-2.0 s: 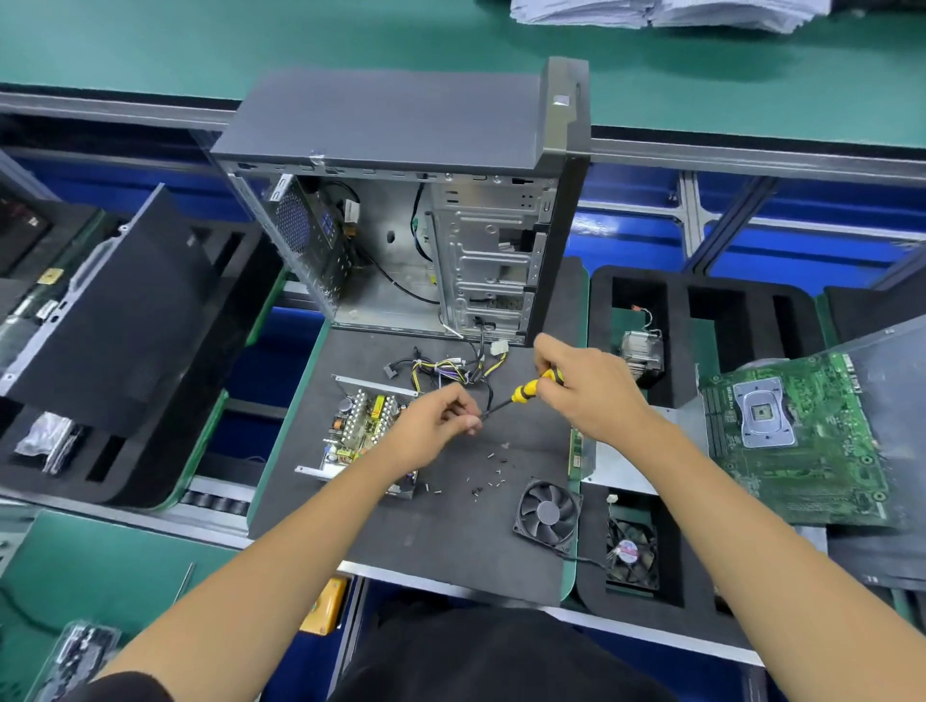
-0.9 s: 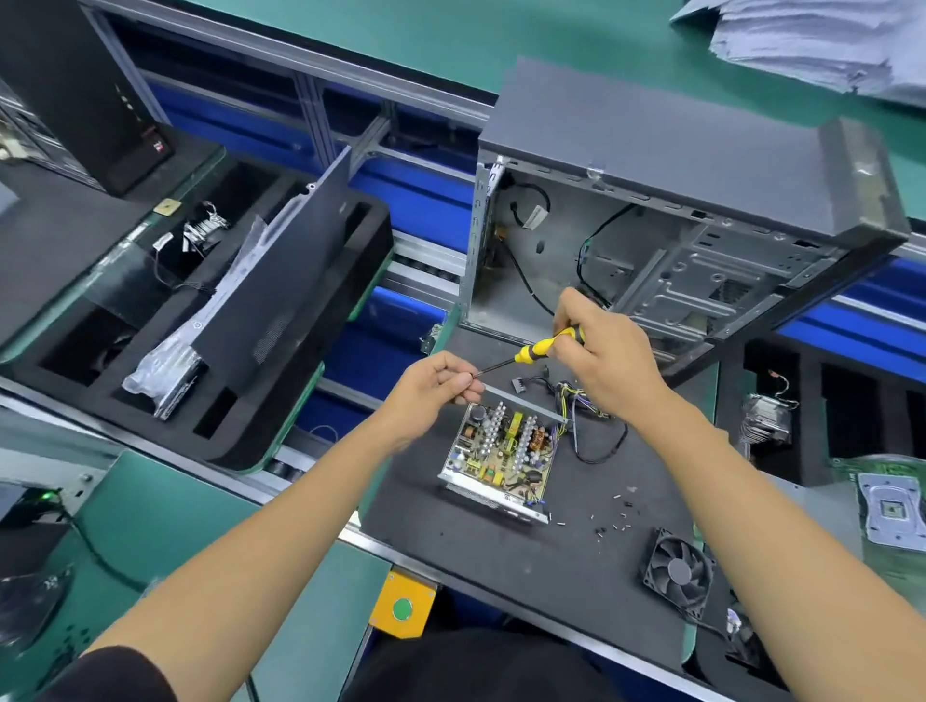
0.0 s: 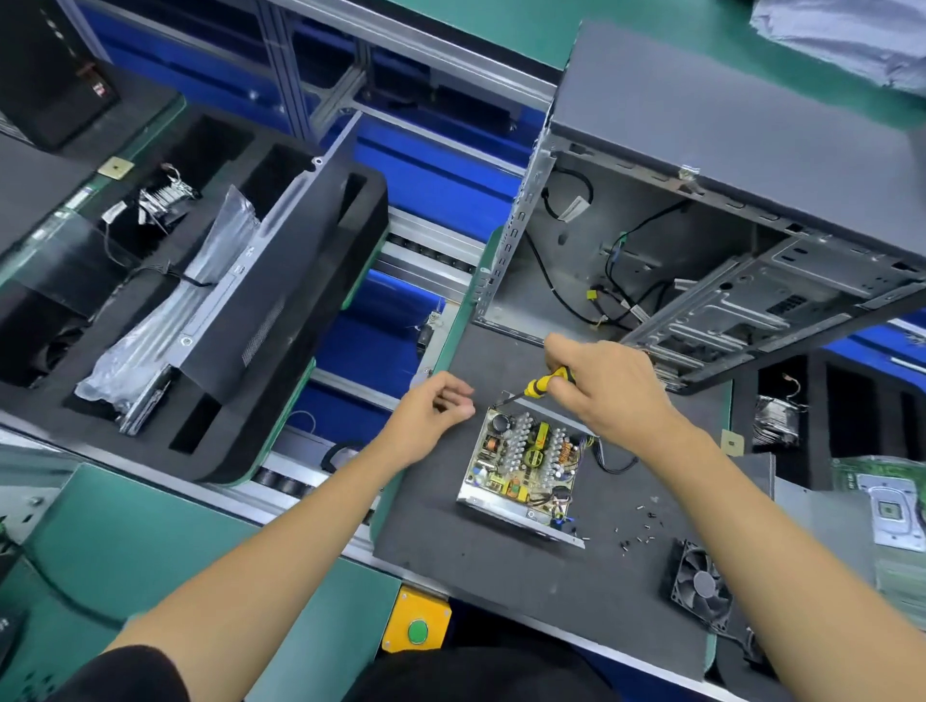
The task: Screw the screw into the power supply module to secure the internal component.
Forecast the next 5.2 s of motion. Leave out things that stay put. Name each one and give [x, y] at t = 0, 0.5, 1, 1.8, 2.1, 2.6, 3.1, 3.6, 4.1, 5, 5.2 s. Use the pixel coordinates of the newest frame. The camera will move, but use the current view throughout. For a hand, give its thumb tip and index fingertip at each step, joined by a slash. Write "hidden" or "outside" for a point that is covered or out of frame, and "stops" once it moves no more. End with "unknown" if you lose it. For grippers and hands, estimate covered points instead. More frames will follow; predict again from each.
yellow and black screwdriver: [538, 386] [515, 392] [508, 391] [507, 389] [503, 386] [491, 390] [493, 389] [494, 389] [496, 388] [503, 381] [509, 383]
small metal screw: [498, 405] [479, 409] [479, 409] hidden hidden hidden hidden hidden hidden hidden hidden
left hand: [471, 409]/[471, 394] [485, 426]/[468, 406] [486, 423]/[468, 404] [487, 420]/[470, 396] [487, 422]/[474, 390] [484, 422]/[470, 383] [494, 398]/[494, 398] [496, 400]/[487, 391] [501, 404]/[488, 399] [516, 411]/[517, 382] [511, 404]/[513, 392]
right hand: [556, 381]/[566, 373] [532, 394]/[539, 383] [523, 386]/[530, 377] [516, 377]/[525, 369] [513, 376]/[518, 366] [493, 372]/[495, 364] [492, 374]/[498, 365] [492, 374]/[491, 365] [496, 375]/[483, 366] [498, 374]/[499, 361] [504, 379]/[492, 359]

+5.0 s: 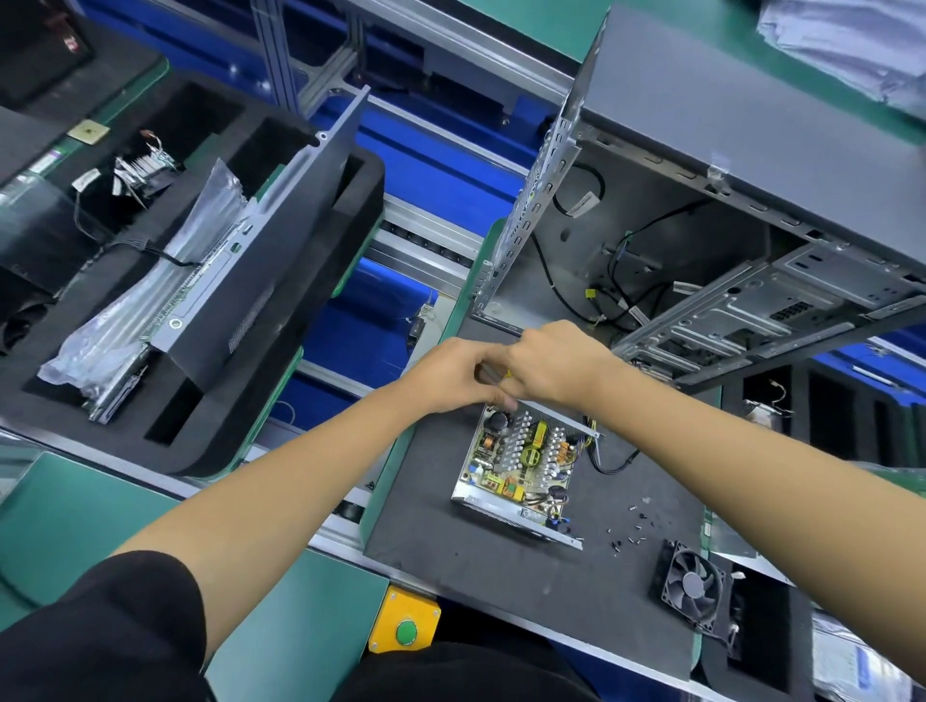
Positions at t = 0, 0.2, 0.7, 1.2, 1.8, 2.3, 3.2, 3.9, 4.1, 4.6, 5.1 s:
yellow and black screwdriver: [505, 378] [512, 380] [515, 378] [516, 374] [519, 378] [512, 382] hidden hidden [512, 383] [598, 381] [775, 516]
left hand: [519, 409]/[521, 379] [513, 401]/[515, 389] [512, 399]/[509, 389] [508, 401]/[512, 391] [514, 408]/[512, 394] [517, 408]/[522, 386] [510, 405]/[512, 396] [505, 401]/[510, 389] [500, 403]/[513, 395] [584, 418]/[600, 389] [660, 529]/[659, 505]
right hand: [501, 371]/[502, 357] [508, 376]/[496, 355] [510, 379]/[502, 352] [506, 374]/[513, 355] [505, 385]/[499, 372] [505, 374]/[502, 355] [508, 392]/[521, 373] [505, 382]/[509, 358] [513, 382]/[494, 367] [597, 390]/[558, 352] [790, 495]/[808, 497]

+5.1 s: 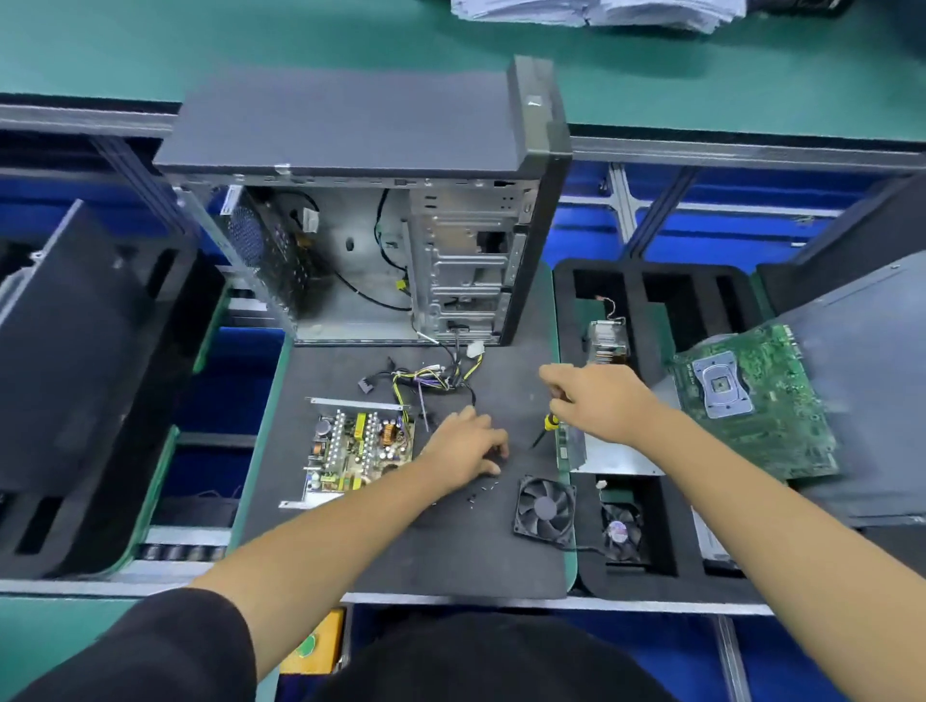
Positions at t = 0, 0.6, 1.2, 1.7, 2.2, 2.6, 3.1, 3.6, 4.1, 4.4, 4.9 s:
yellow and black screwdriver: [551, 421] [547, 428] [521, 416] [492, 400] [485, 393] [476, 404] [463, 404] [459, 400] [457, 402] [455, 404] [447, 403]
small metal screw: hidden hidden [477, 462] [455, 441] [451, 437] [452, 444] [442, 438] [436, 439] [438, 440] [437, 441] [421, 444]
left hand: [501, 470]/[502, 448] [480, 507]/[473, 477] [473, 465]/[467, 457] [451, 446]/[444, 443] [443, 442]/[437, 437] [444, 448]/[441, 438] [437, 451]/[434, 433] [437, 456]/[429, 431] [439, 452]/[430, 431] [437, 451]/[430, 431] [431, 457]/[419, 427]
right hand: [560, 398]/[570, 394] [551, 405]/[558, 400] [532, 395]/[539, 388] [506, 381]/[513, 373] [504, 372]/[509, 369] [489, 384]/[493, 376] [476, 381]/[479, 374] [473, 376]/[475, 370] [471, 377]/[473, 372] [468, 379]/[471, 375] [460, 379]/[462, 372]

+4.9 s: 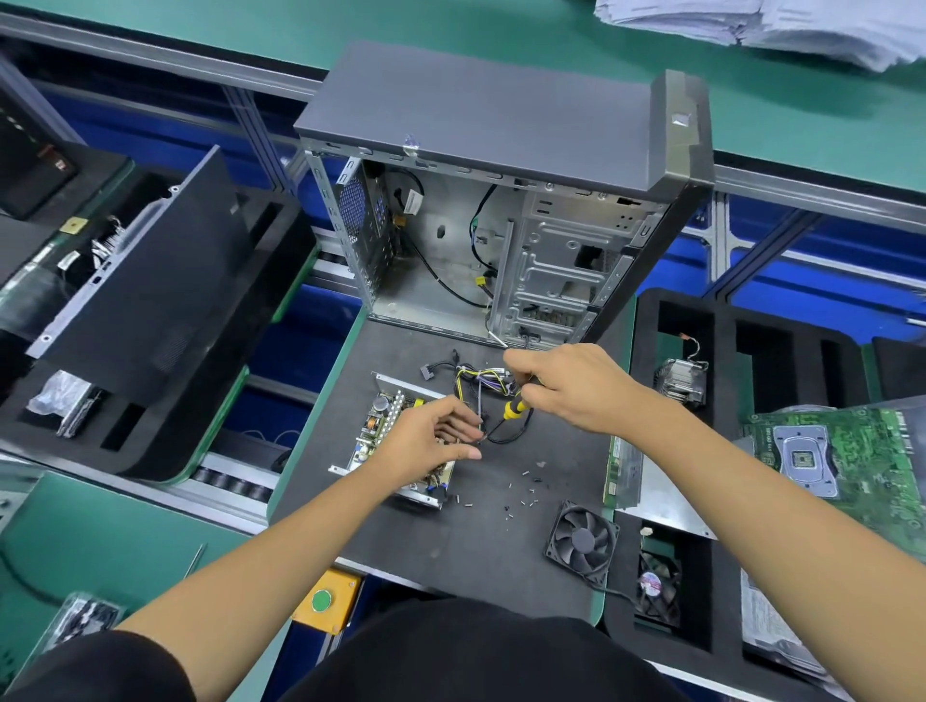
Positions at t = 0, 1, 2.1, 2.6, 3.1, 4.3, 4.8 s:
yellow and black screwdriver: [514, 410] [495, 398] [473, 396] [473, 400] [470, 400] stops
left hand: [480, 458]/[475, 425] [464, 442]/[454, 407] [472, 408]/[463, 391] [473, 412]/[466, 389] [472, 408]/[465, 384] [478, 420]/[467, 388] [490, 425]/[482, 402]
right hand: [531, 389]/[535, 383] [508, 380]/[514, 373] [484, 379]/[480, 372] [474, 383]/[469, 380] [473, 384]/[464, 376] [467, 392]/[451, 369] [457, 395]/[456, 378]

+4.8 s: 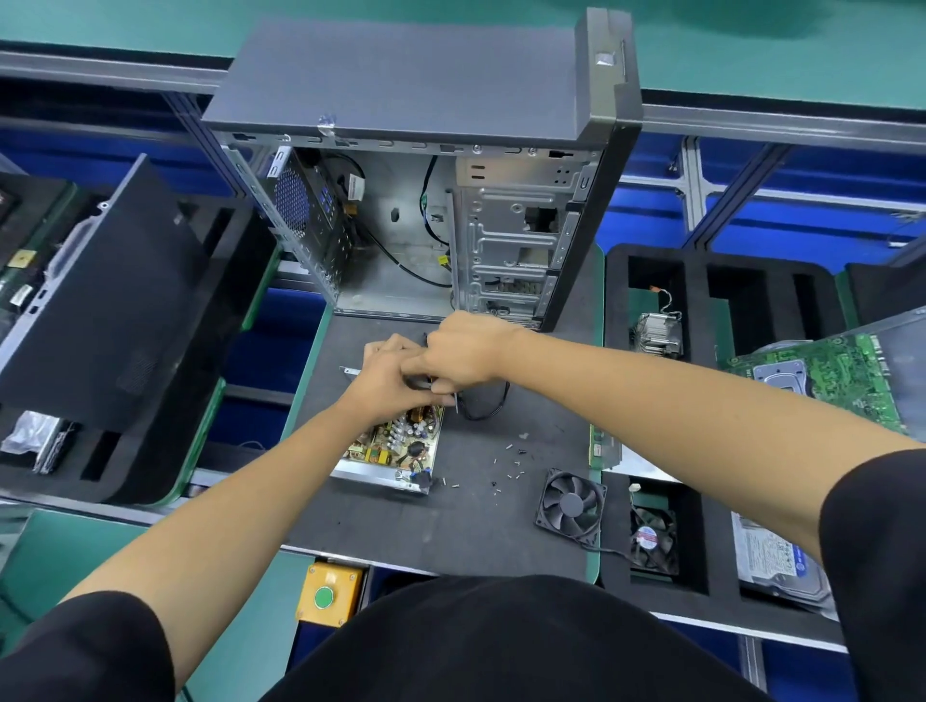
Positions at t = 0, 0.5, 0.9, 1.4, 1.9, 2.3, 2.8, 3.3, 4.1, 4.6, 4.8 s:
left hand: [460, 404]/[450, 382] [443, 406]/[441, 381] [439, 394]/[428, 394] [438, 397]/[439, 373] [447, 406]/[436, 393] [452, 407]/[441, 387] [447, 400]/[448, 378] [442, 396]/[446, 369] [447, 397]/[449, 368] [421, 382]/[429, 380] [426, 383]/[429, 376]
right hand: [424, 379]/[422, 362] [436, 374]/[427, 364] [434, 374]/[423, 368] [422, 388]/[411, 360] [418, 386]/[418, 369] [423, 382]/[417, 366] [428, 371]/[425, 362] [436, 366]/[419, 361] [431, 370]/[426, 356] [415, 378]/[413, 357] [425, 379]/[402, 360]

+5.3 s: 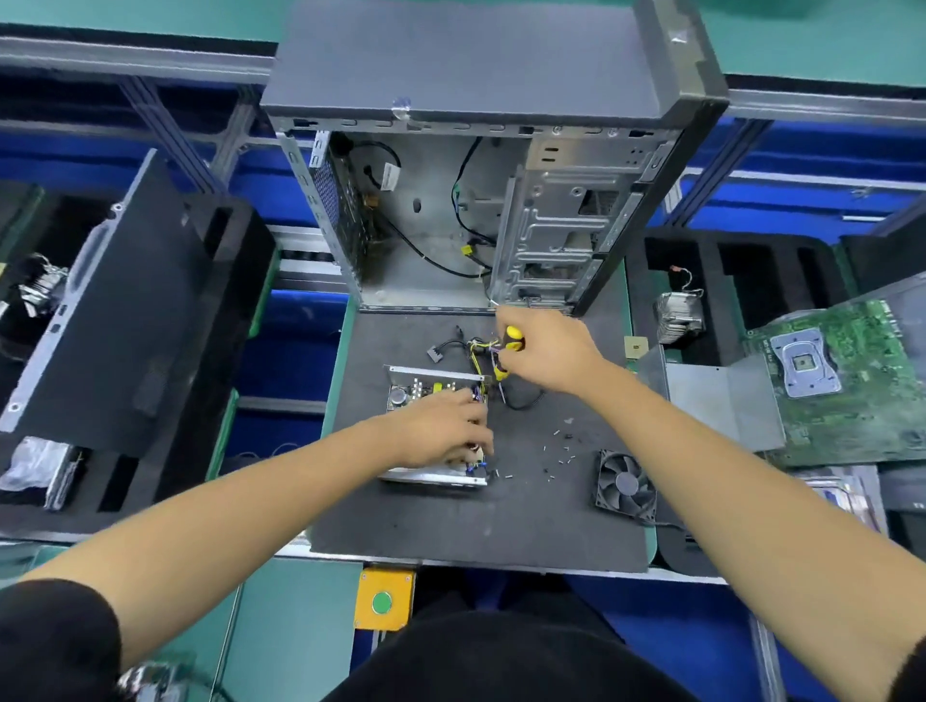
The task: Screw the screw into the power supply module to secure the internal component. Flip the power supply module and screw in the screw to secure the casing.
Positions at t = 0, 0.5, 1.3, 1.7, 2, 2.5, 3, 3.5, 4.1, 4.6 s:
yellow and black screwdriver: [505, 358] [531, 388] [518, 432] [524, 425] [526, 407] [508, 384] [507, 388] [581, 381] [611, 393] [605, 378]
open power supply module with wires: [435, 426] [431, 428] [432, 429] [434, 434] [414, 423] [420, 416] [417, 417] [419, 422] [422, 444] [418, 428]
left hand: [483, 449]/[491, 447] [452, 450]/[474, 457] [469, 515]/[463, 475] [475, 480]/[455, 464] [465, 414]/[452, 425] [471, 387]/[447, 406] [468, 384]/[437, 398] [472, 389]/[442, 385] [486, 395]/[475, 399] [478, 387]/[464, 396]
right hand: [510, 353]/[511, 341] [537, 391]/[539, 381] [524, 424]/[533, 418] [530, 416]/[541, 410] [535, 388]/[540, 389] [515, 362]/[513, 362] [496, 374]/[494, 365] [584, 367]/[584, 369] [616, 377]/[629, 393] [615, 365]/[622, 378]

